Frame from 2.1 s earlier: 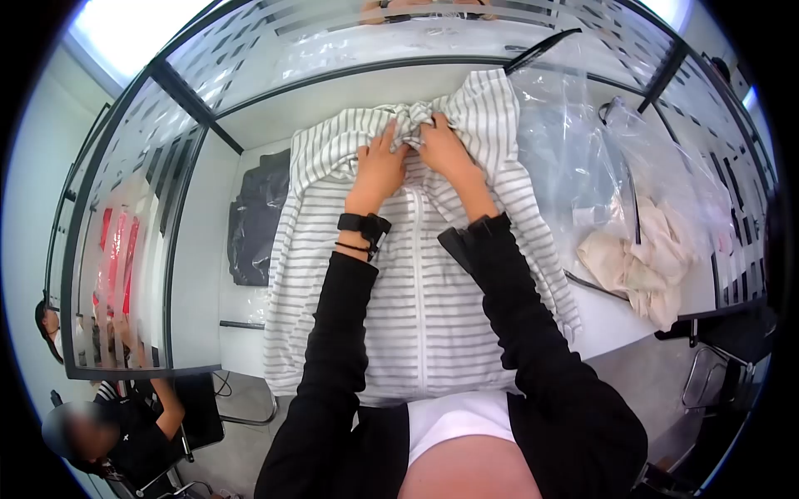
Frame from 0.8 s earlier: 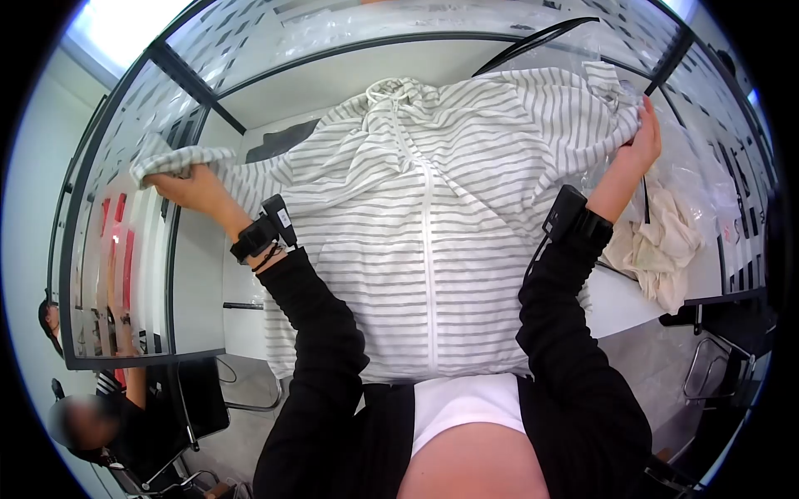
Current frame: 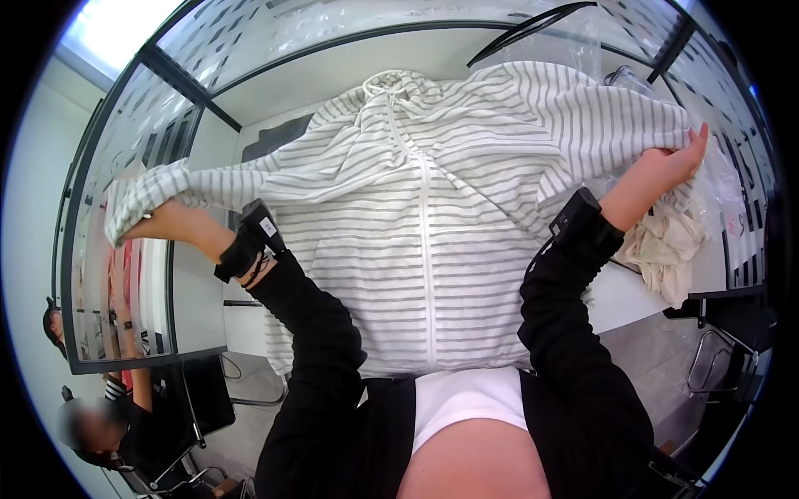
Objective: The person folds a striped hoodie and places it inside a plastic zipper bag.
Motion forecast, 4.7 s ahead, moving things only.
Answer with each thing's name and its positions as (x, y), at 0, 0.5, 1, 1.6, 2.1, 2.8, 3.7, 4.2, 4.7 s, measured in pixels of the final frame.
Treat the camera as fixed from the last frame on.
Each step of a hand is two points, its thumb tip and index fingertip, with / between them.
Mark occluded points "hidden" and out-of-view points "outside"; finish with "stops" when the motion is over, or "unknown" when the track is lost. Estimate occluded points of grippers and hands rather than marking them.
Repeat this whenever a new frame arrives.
white and gray striped hoodie: (426, 215) (424, 213) (427, 213) (429, 212) (429, 212) (428, 219) (427, 231) (425, 223) (427, 225)
left hand: (142, 180)/(121, 209) (218, 165)/(204, 166) (388, 120)/(377, 113) (378, 103)/(372, 99) (273, 68)/(269, 71) (142, 174)/(146, 167) (245, 221)/(242, 217) (361, 130)/(337, 91) (320, 128)/(310, 95)
right hand: (694, 134)/(703, 121) (664, 92)/(660, 74) (641, 74)/(633, 59) (639, 73)/(632, 59) (638, 75)/(633, 62) (624, 67)/(617, 56) (412, 110)/(401, 69) (465, 115)/(458, 91) (503, 116)/(502, 103)

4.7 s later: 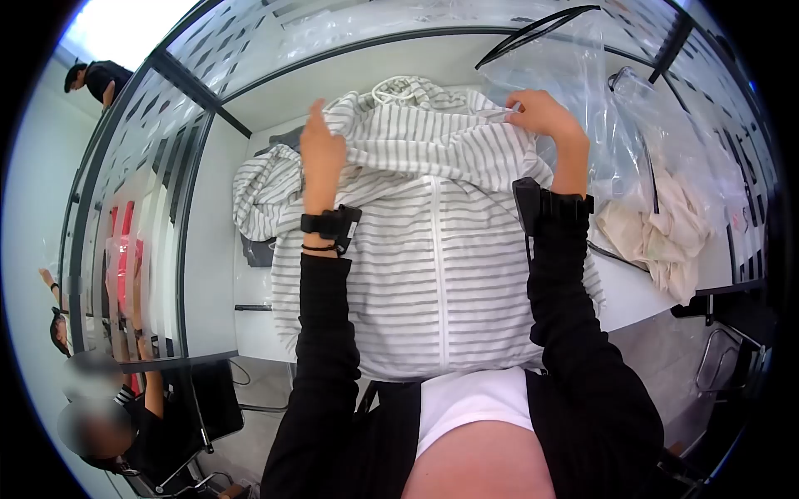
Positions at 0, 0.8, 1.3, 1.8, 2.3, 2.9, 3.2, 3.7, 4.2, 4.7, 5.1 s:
left hand: (331, 133)/(320, 101) (246, 138)/(243, 109) (280, 159)/(273, 135) (322, 188)/(312, 170) (286, 148)/(271, 100) (304, 143)/(270, 86) (309, 132)/(261, 82) (261, 142)/(269, 129) (309, 157)/(302, 150) (274, 142)/(267, 120) (274, 168)/(254, 154)
right hand: (510, 119)/(509, 108) (540, 94)/(519, 80) (552, 102)/(537, 99) (534, 117)/(532, 101) (537, 90)/(538, 87) (539, 94)/(541, 93) (540, 95)/(541, 92) (539, 96)/(540, 93) (533, 135)/(557, 134) (556, 133)/(568, 136) (555, 120)/(568, 123)

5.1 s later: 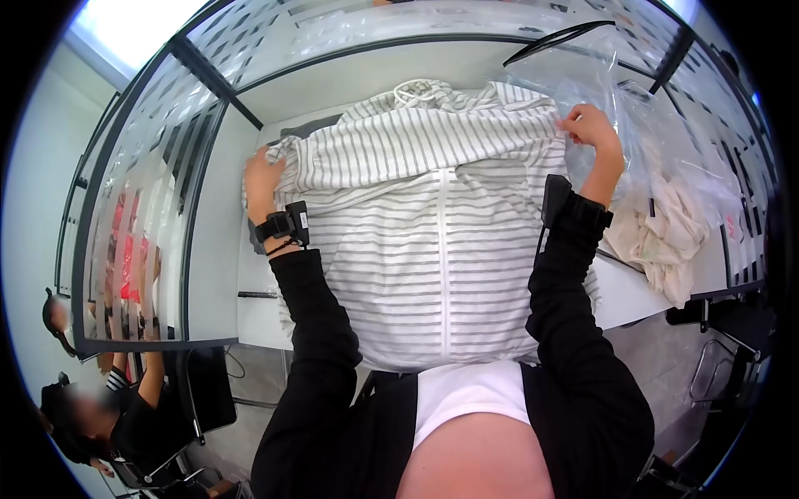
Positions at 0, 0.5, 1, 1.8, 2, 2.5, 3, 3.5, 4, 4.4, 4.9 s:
left hand: (285, 159)/(265, 145) (278, 173)/(285, 156) (249, 111)/(210, 86) (384, 166)/(363, 116) (375, 165)/(361, 120) (349, 172)/(333, 127) (343, 190)/(335, 131) (334, 195)/(325, 133) (329, 194)/(318, 134) (329, 196)/(316, 136) (335, 164)/(323, 134)
right hand: (557, 124)/(570, 128) (538, 112)/(549, 113) (519, 90)/(519, 99) (469, 80)/(465, 72) (478, 70)/(469, 70) (497, 61)/(483, 66) (533, 78)/(538, 51) (558, 70)/(552, 37) (568, 110)/(561, 90) (559, 110)/(568, 94) (549, 110)/(567, 99)

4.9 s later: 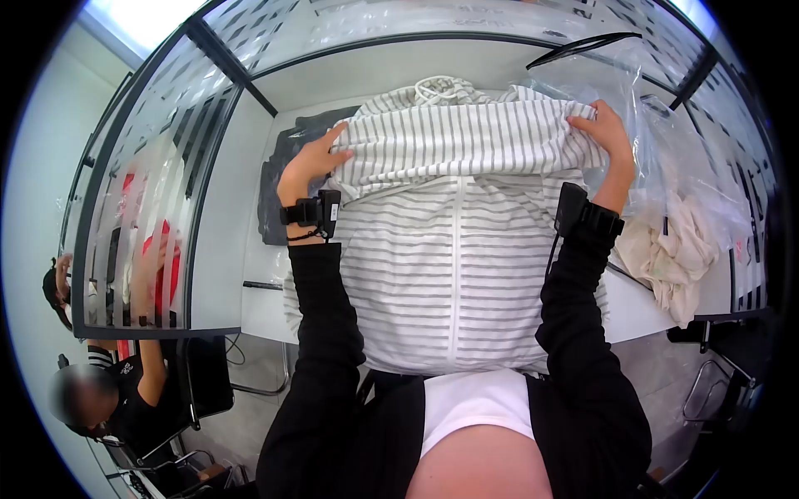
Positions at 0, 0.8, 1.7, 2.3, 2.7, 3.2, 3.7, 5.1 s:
left hand: (351, 158)/(340, 126) (341, 179)/(336, 116) (339, 191)/(338, 142) (339, 192)/(338, 144) (344, 191)/(338, 144) (347, 189)/(340, 141) (350, 194)/(340, 146) (427, 125)/(430, 98)
right hand: (572, 119)/(590, 109) (568, 115)/(580, 99) (564, 113)/(576, 97) (569, 115)/(575, 110) (568, 115)/(573, 110) (576, 82)/(588, 73) (451, 90)/(446, 89) (448, 41)/(462, 37)

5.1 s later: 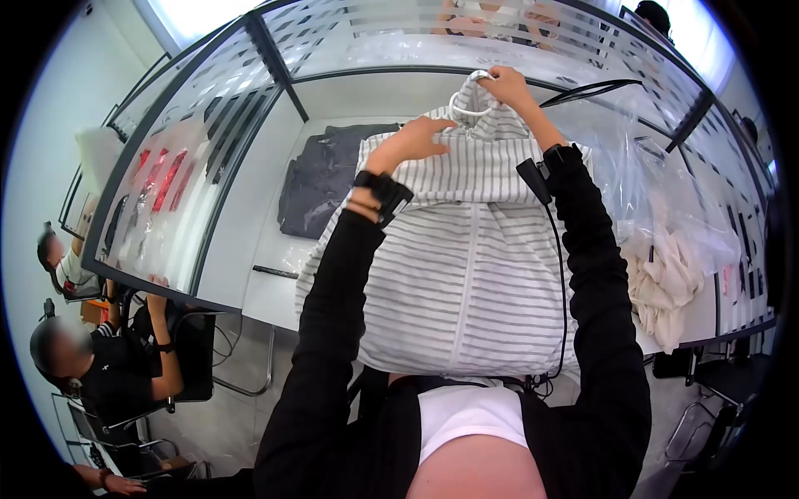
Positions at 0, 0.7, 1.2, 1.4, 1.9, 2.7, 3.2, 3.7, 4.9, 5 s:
white and gray striped hoodie: (469, 240) (471, 239) (473, 241) (471, 239) (471, 242) (470, 241) (472, 241) (479, 248) (464, 268) (463, 269)
left hand: (448, 148)/(454, 126) (382, 56)/(382, 35) (420, 285)/(430, 279) (469, 164)/(477, 153) (469, 110)/(472, 100) (435, 142)/(438, 137) (410, 26)/outside (456, 65)/(509, 48) (311, 319)/(319, 311) (299, 334)/(308, 325)
right hand: (474, 78)/(486, 77) (506, 97)/(500, 89) (489, 110)/(494, 105) (484, 117)/(490, 109) (498, 104)/(508, 104) (499, 105)/(504, 103) (523, 72)/(523, 69) (541, 112)/(532, 105) (515, 232)/(501, 212) (510, 227)/(502, 213)

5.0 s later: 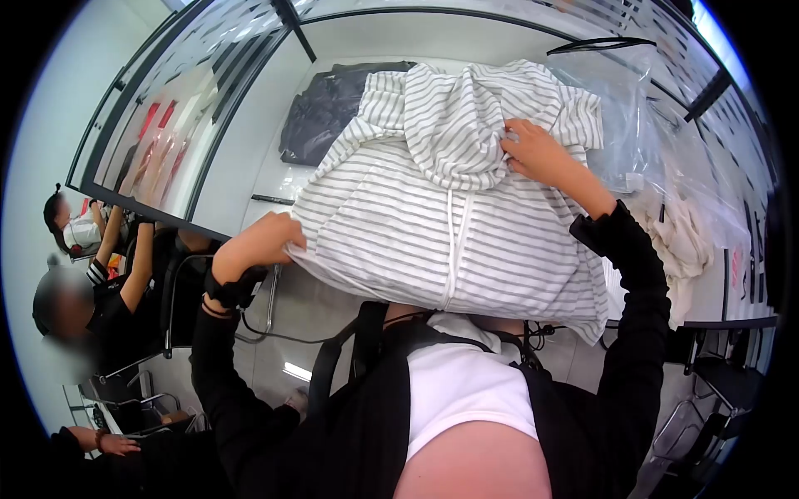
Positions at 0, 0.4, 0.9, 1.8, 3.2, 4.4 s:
white and gray striped hoodie: (463, 198) (464, 201) (464, 199) (464, 199) (470, 190) (450, 164)
left hand: (290, 258)/(300, 249) (324, 216)/(326, 200) (322, 177)/(317, 168) (194, 326)/(199, 311) (420, 101)/(403, 65) (352, 186)/(362, 182)
right hand: (515, 161)/(506, 146) (523, 189)/(514, 180) (543, 181)/(538, 173) (547, 189)/(539, 179) (533, 95)/(547, 73) (546, 204)/(537, 193)

